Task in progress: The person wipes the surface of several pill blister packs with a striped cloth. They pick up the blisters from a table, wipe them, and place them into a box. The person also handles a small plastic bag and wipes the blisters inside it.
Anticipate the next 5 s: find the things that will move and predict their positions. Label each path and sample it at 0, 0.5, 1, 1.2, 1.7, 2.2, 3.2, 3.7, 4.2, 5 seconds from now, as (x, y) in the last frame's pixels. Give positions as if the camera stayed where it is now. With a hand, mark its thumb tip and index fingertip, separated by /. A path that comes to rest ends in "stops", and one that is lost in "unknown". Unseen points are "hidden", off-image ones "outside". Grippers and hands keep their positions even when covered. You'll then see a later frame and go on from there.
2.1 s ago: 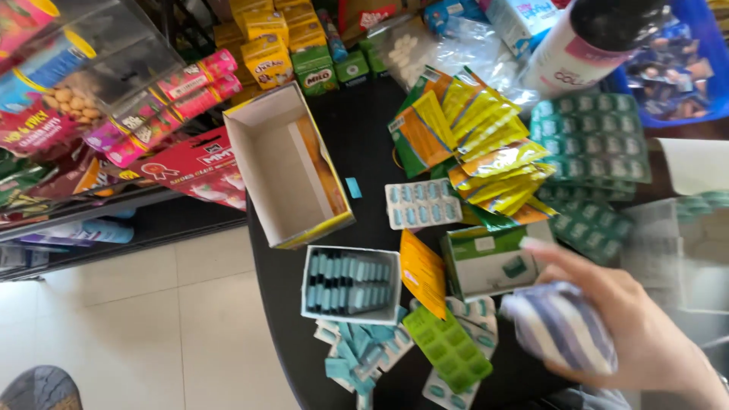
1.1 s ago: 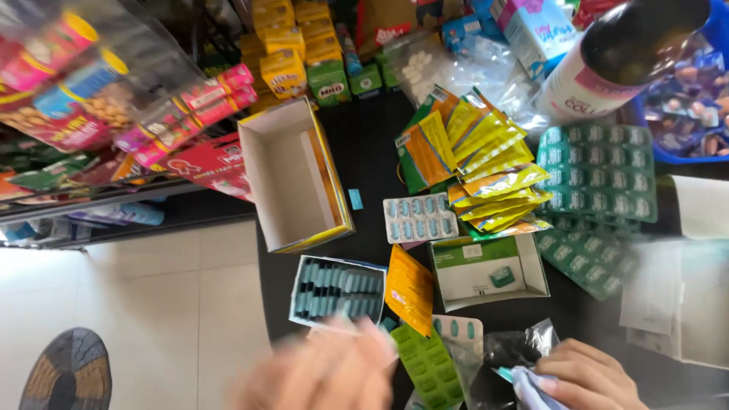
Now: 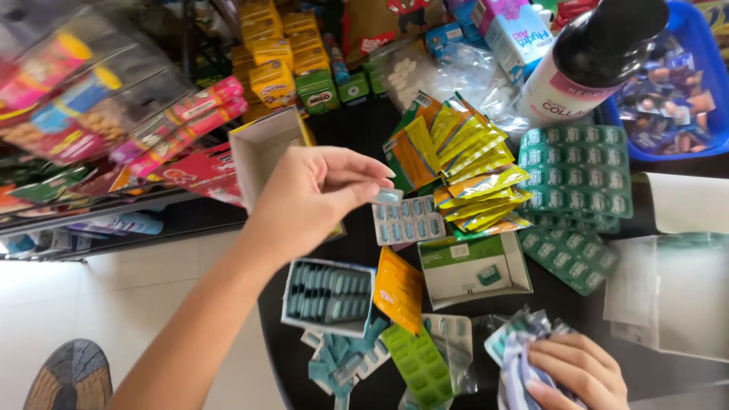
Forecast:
purple and white striped cloth: (526, 370) (514, 353) outside outside outside outside outside outside outside (558, 380)
single teal capsule blister piece: (388, 197) (301, 358) (363, 405) (399, 389) hidden hidden hidden hidden hidden hidden
white blister pack of teal tablets: (509, 336) (523, 295) (547, 304) stops
left hand: (376, 188)/(385, 180) (302, 358)/(297, 352) (355, 403)/(365, 389) (387, 381)/(410, 343) (408, 390)/(469, 356) (436, 373)/(468, 357) (444, 356)/(471, 341) (419, 367)/(464, 349) (386, 401)/(388, 369) (377, 361)/(370, 329)
right hand: (528, 391)/(531, 374) (527, 369)/(501, 327) outside/(556, 376) outside/(565, 405) outside outside/(479, 409) outside/(469, 408) outside outside/(545, 362) (547, 384)/(549, 331)

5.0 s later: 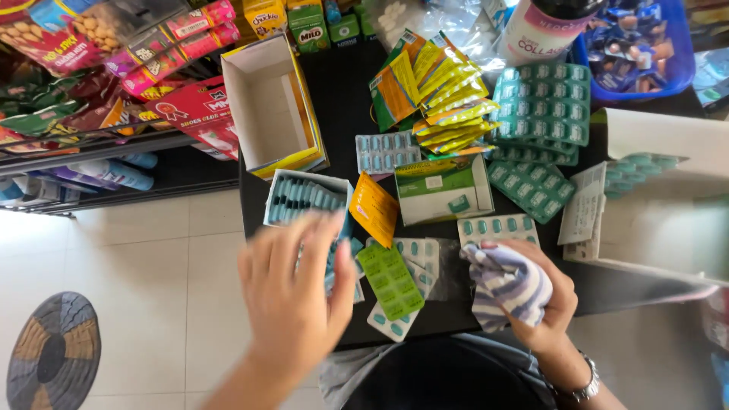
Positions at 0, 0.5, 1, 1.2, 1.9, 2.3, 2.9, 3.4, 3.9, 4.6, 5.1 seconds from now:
purple and white striped cloth: (508, 285) (503, 287) (448, 262) (478, 259) (414, 304) (441, 308) (487, 321) (499, 316) (446, 337) (481, 301) (474, 311)
silver blister pack of blue capsules: (387, 151) (396, 153) (387, 116) (375, 168) (389, 284) (410, 294) (439, 292) (430, 285) (410, 288) (418, 294) (414, 296)
left hand: (346, 250)/(339, 211) (364, 147)/(370, 139) (357, 139)/(352, 121) (353, 165)/(337, 144) (388, 311)/(406, 242) (425, 335)/(427, 257) (448, 337)/(455, 255) (430, 336)/(440, 255) (360, 314)/(406, 254) (411, 318)/(420, 269) (414, 339)/(420, 275)
right hand: (498, 289)/(503, 244) (508, 289)/(504, 253) (439, 266)/(445, 230) (461, 262)/(493, 223) (411, 318)/(398, 262) (444, 322)/(428, 284) (466, 335)/(476, 305) (487, 328)/(484, 299) (433, 352)/(430, 328) (466, 317)/(474, 280) (468, 324)/(476, 284)

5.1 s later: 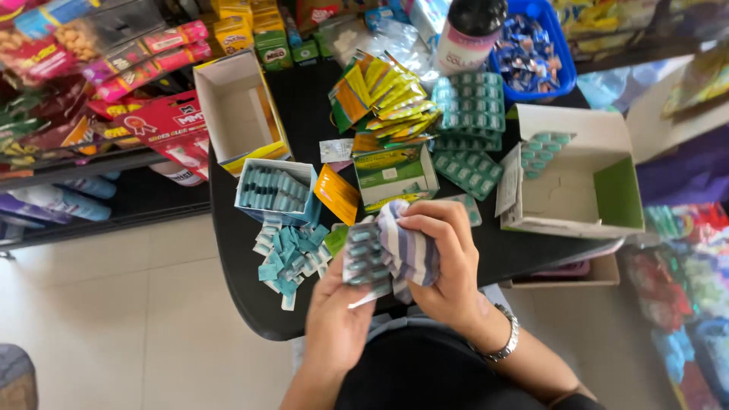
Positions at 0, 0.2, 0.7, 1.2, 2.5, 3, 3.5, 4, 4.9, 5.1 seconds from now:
purple and white striped cloth: (408, 245) (381, 266) (406, 275) (421, 239) (379, 261) (386, 271) (494, 188) (459, 237) stops
silver blister pack of blue capsules: (366, 257) (348, 242) (385, 231) (366, 255) hidden hidden (362, 268) (348, 250) (266, 168) (259, 155)
left hand: (366, 291)/(370, 238) (357, 296)/(373, 245) (327, 288)/(371, 221) (376, 254)/(366, 205) (320, 275)/(385, 232) (310, 271)/(381, 248) (379, 305)/(370, 228) (347, 269)/(299, 229) (304, 224)/(192, 211) (312, 215)/(196, 195)
right hand: (406, 261)/(406, 218) (384, 302)/(377, 258) (388, 292)/(414, 233) (403, 251)/(429, 216) (367, 308)/(358, 262) (373, 324)/(359, 277) (467, 216)/(502, 169) (376, 282)/(369, 250) (281, 181)/(249, 173) (277, 179)/(243, 167)

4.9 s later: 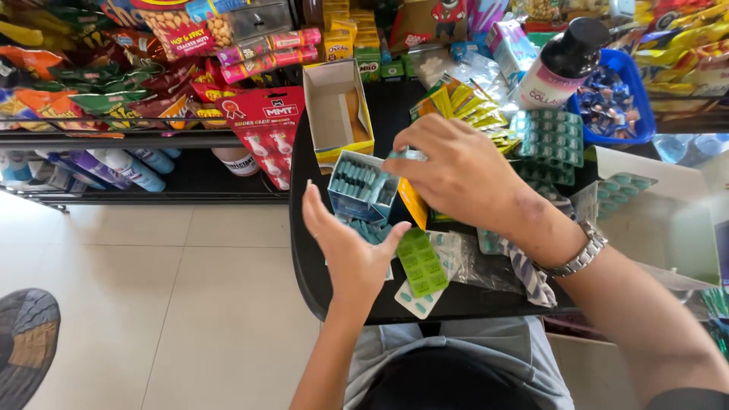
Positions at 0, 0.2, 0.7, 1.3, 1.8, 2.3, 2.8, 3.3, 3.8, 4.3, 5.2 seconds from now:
silver blister pack of blue capsules: (406, 158) (399, 146) (372, 179) hidden hidden hidden hidden hidden hidden hidden hidden
small clear plastic bag: (484, 266) (484, 266) (484, 266) (484, 266) (484, 266) (478, 281) (508, 258) (493, 289) (434, 301) (424, 319) (409, 333)
left hand: (401, 220)/(311, 186) (404, 214)/(314, 174) (393, 219)/(313, 177) (392, 219)/(310, 177) (392, 219)/(308, 178) (403, 220)/(318, 179) (420, 222)/(341, 189) (544, 346)/(517, 286) (400, 290)/(400, 289) (455, 347)/(421, 294) (410, 344)/(399, 293)
right hand: (412, 173)/(391, 160) (406, 171)/(383, 154) (400, 197)/(377, 177) (384, 199)/(380, 187) (386, 194)/(383, 185) (475, 287)/(492, 254) (531, 248)/(530, 244) (529, 262)/(528, 265) (520, 289)/(524, 307) (460, 310)/(471, 321) (399, 334)/(399, 295)

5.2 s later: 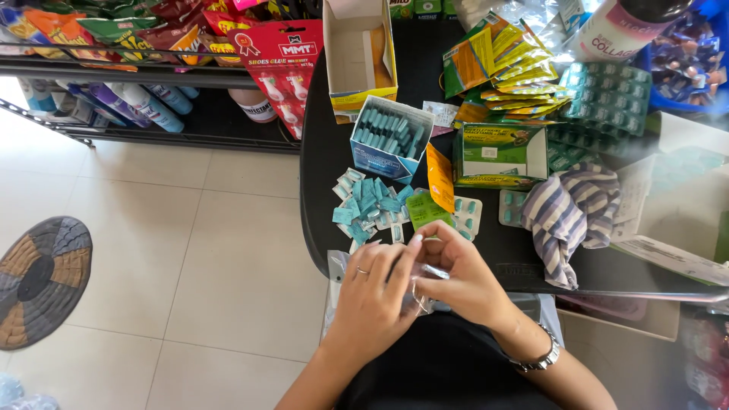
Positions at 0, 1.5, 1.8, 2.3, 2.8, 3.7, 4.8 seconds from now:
small clear plastic bag: (419, 285) (383, 268) (343, 259) (325, 258) (317, 252) (320, 243) (370, 211)
lime green blister pack: (428, 211) (429, 220) (422, 225) (472, 217) (492, 215) stops
white blister pack of teal tablets: (466, 215) (466, 215) (466, 205) (446, 206) stops
white blister pack of teal tablets: (432, 259) (432, 259) (419, 266) (454, 247) stops
bunch of cut teal blister pieces: (370, 205) (370, 205) (370, 205) (370, 205) (365, 203) (372, 205) (414, 200)
left hand: (421, 292)/(413, 238) (380, 275)/(369, 245) (346, 265)/(331, 241) (336, 264)/(319, 240) (327, 261)/(310, 237) (328, 250)/(311, 225) (376, 228)/(362, 195)
right hand: (409, 282)/(412, 244) (405, 262)/(399, 246) (406, 257)/(404, 217) (457, 235)/(468, 211) (361, 242)/(386, 180) (363, 219)/(372, 190) (411, 188)/(407, 180)

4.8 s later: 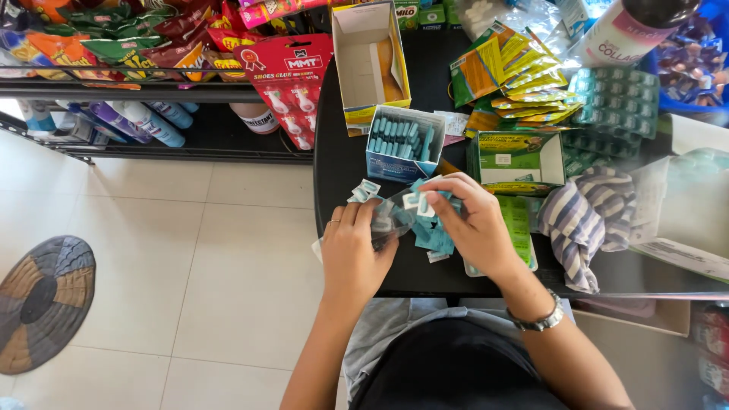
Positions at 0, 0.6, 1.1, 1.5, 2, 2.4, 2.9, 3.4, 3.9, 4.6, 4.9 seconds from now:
small clear plastic bag: (387, 219) (397, 218) (403, 216) (411, 216) (419, 218) (423, 213) (374, 208) (340, 204) (316, 217) (324, 222) (330, 222)
orange sachet: (459, 169) (459, 169) (459, 169) (459, 169) (459, 169) (459, 169) (459, 169) (459, 169) (451, 201) (475, 169) (475, 169)
bunch of cut teal blister pieces: (426, 206) (424, 199) (422, 204) (412, 216) (416, 222) (417, 221) (374, 211) (338, 213) (317, 227) (326, 232) (330, 231)
left hand: (394, 235)/(379, 203) (404, 229)/(394, 198) (415, 225)/(400, 192) (427, 222)/(408, 192) (431, 229)/(415, 194) (430, 228)/(414, 197) (396, 214)/(371, 188) (369, 214)/(345, 194) (344, 222)/(315, 204) (348, 227)/(324, 209) (354, 229)/(329, 211)
right hand: (429, 195)/(424, 187) (410, 208)/(416, 182) (408, 207)/(423, 188) (418, 188)/(428, 181) (411, 170)/(440, 185) (454, 163)/(444, 178) (463, 193)/(452, 191) (392, 274)/(406, 196) (384, 258)/(396, 191) (400, 252)/(391, 203) (369, 270)/(351, 199)

